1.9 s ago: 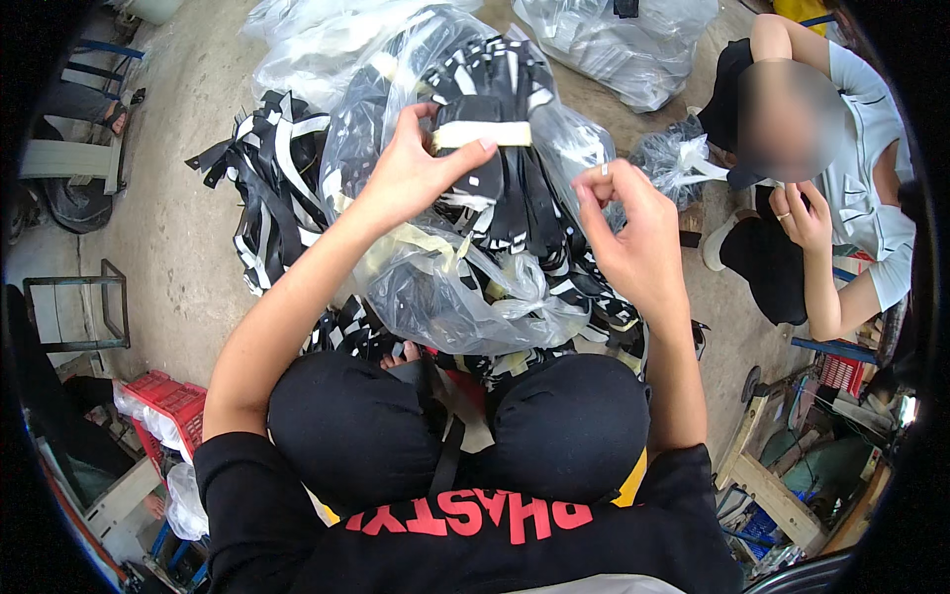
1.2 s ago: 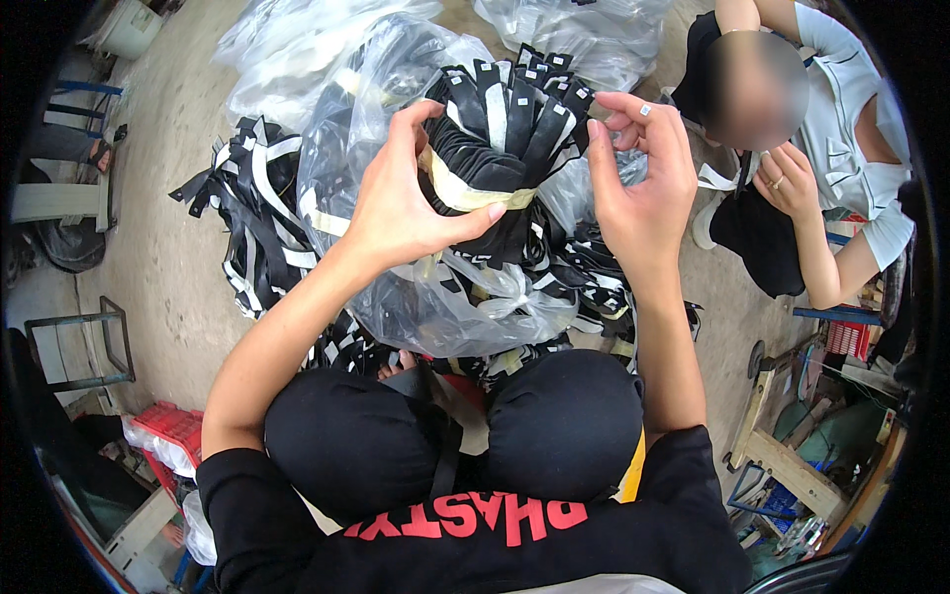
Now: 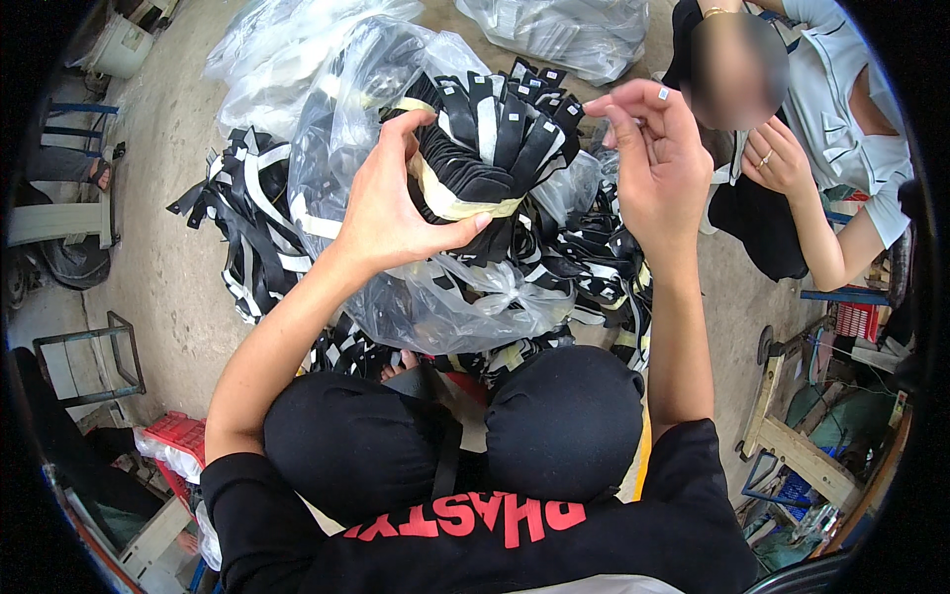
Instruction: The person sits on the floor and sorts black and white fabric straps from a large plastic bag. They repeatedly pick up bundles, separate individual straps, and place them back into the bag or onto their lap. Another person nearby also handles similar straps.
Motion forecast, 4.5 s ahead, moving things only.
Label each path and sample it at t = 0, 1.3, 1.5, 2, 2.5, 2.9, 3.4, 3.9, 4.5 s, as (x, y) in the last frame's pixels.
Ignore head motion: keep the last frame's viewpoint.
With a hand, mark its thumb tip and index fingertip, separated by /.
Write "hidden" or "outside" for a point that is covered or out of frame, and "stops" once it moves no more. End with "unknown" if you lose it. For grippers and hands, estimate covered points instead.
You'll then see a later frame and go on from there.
left hand: (479, 218)/(424, 114) (473, 228)/(426, 118) (473, 228)/(427, 119) (473, 231)/(426, 120) (474, 228)/(427, 121) (478, 229)/(432, 123) (480, 228)/(437, 127) (496, 202)/(458, 133) (492, 191)/(445, 139)
right hand: (600, 112)/(619, 102) (594, 173)/(625, 144) (598, 165)/(621, 130) (592, 139)/(598, 94) (588, 136)/(590, 100) (563, 131)/(575, 115) (565, 135)/(576, 122) (565, 129)/(568, 118) (534, 146)/(527, 112)

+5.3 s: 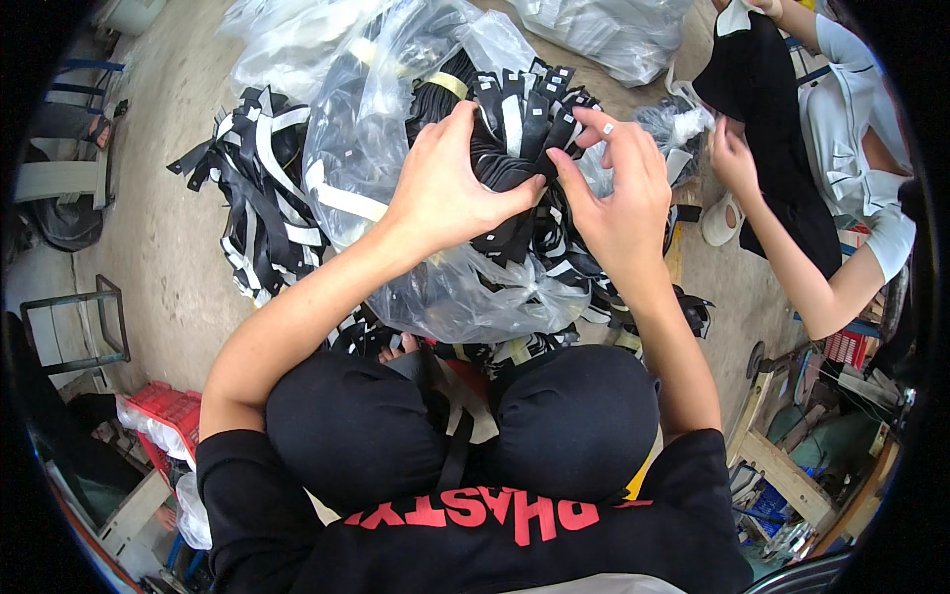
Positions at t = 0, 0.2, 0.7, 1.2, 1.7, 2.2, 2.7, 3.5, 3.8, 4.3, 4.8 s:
taped bundle of black and white straps: (512, 163) (507, 162) (500, 155) (502, 165) (490, 156) (491, 161) (496, 162) (510, 167) stops
small bunch of black and white straps: hidden hidden hidden hidden (514, 129) (649, 28) (602, 141) (521, 223) (495, 195) (460, 168) (453, 155)
left hand: (529, 183)/(482, 121) (526, 182)/(480, 123) (511, 160)/(468, 100) (488, 172)/(490, 158) (497, 157)/(484, 109) (489, 170)/(481, 133) (615, 158)/(635, 70) (543, 92)/(612, 108) (467, 64)/(540, 57) (386, 48)/(443, 21) (374, 44)/(424, 9)
right hand: (561, 160)/(579, 117) (556, 155)/(584, 123) (549, 181)/(561, 189) (527, 174)/(533, 168) (512, 115)/(517, 106) (686, 20)/(681, 24) (651, 116)/(633, 84) (689, 163)/(661, 180) (682, 174)/(654, 198) (539, 261)/(557, 244) (539, 243)/(548, 235)

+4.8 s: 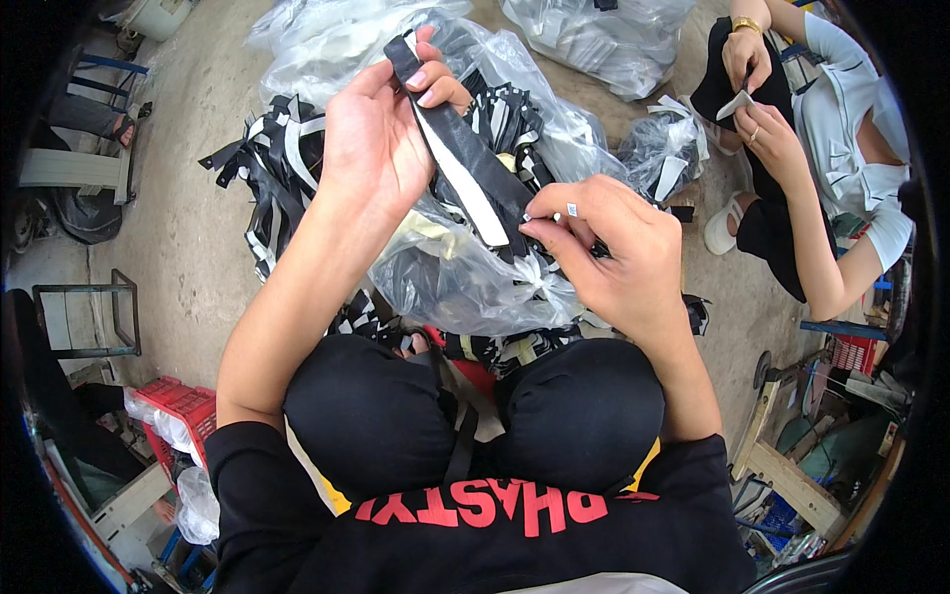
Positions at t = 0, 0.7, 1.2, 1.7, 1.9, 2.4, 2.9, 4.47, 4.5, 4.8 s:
small bunch of black and white straps: (460, 151) (515, 70) (524, 63) (503, 57) (596, 134) (541, 195) (555, 164) (552, 176) (553, 174) (551, 167)
left hand: (394, 58)/(436, 29) (559, 141)/(547, 97) (560, 151)/(545, 83) (492, 145)/(508, 85) (513, 187)/(541, 120) (572, 146)/(574, 128) (550, 164)/(570, 139) (546, 172)/(563, 152) (545, 172)/(560, 153) (548, 163)/(562, 144)
right hand: (534, 226)/(540, 215) (569, 178)/(581, 163) (567, 188)/(579, 172) (615, 175)/(635, 167) (661, 150)/(671, 133) (591, 163)/(596, 141) (601, 157)/(613, 141) (587, 167)/(597, 160) stops

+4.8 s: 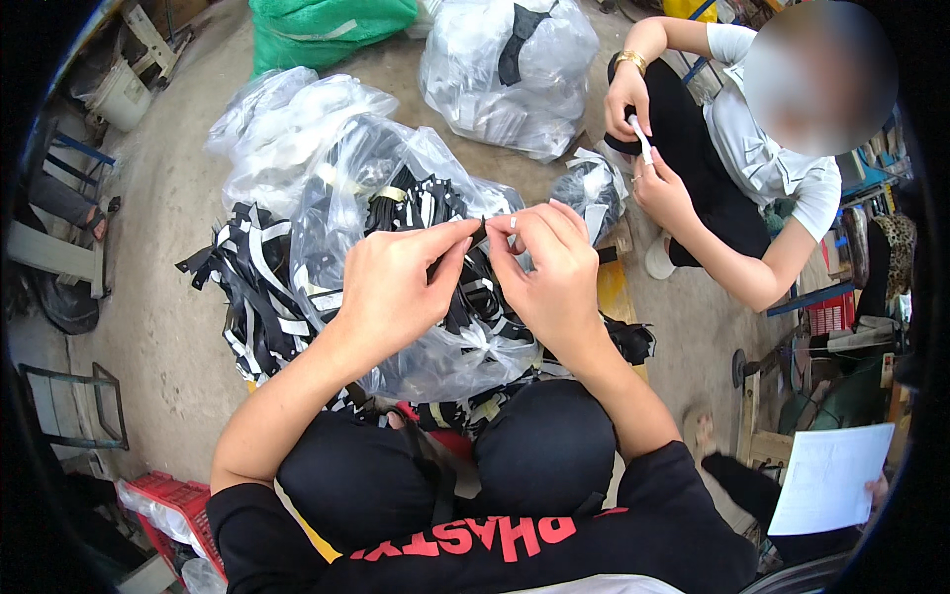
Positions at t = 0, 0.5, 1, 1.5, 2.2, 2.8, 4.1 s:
small bunch of black and white straps: (466, 248) (463, 245) (568, 145) (540, 135) (543, 152) (523, 134) (501, 111)
left hand: (462, 245)/(472, 227) (458, 235)/(462, 218) (529, 78)/(533, 78) (519, 78)/(522, 77) (515, 103)/(515, 103) (483, 95)/(485, 94) (484, 91)/(488, 93)
right hand: (492, 240)/(502, 235) (522, 224)/(535, 217) (436, 450)/(440, 422) (352, 539)/(319, 550) (304, 392)/(305, 365) (318, 312)/(328, 306) (332, 290)/(327, 276)

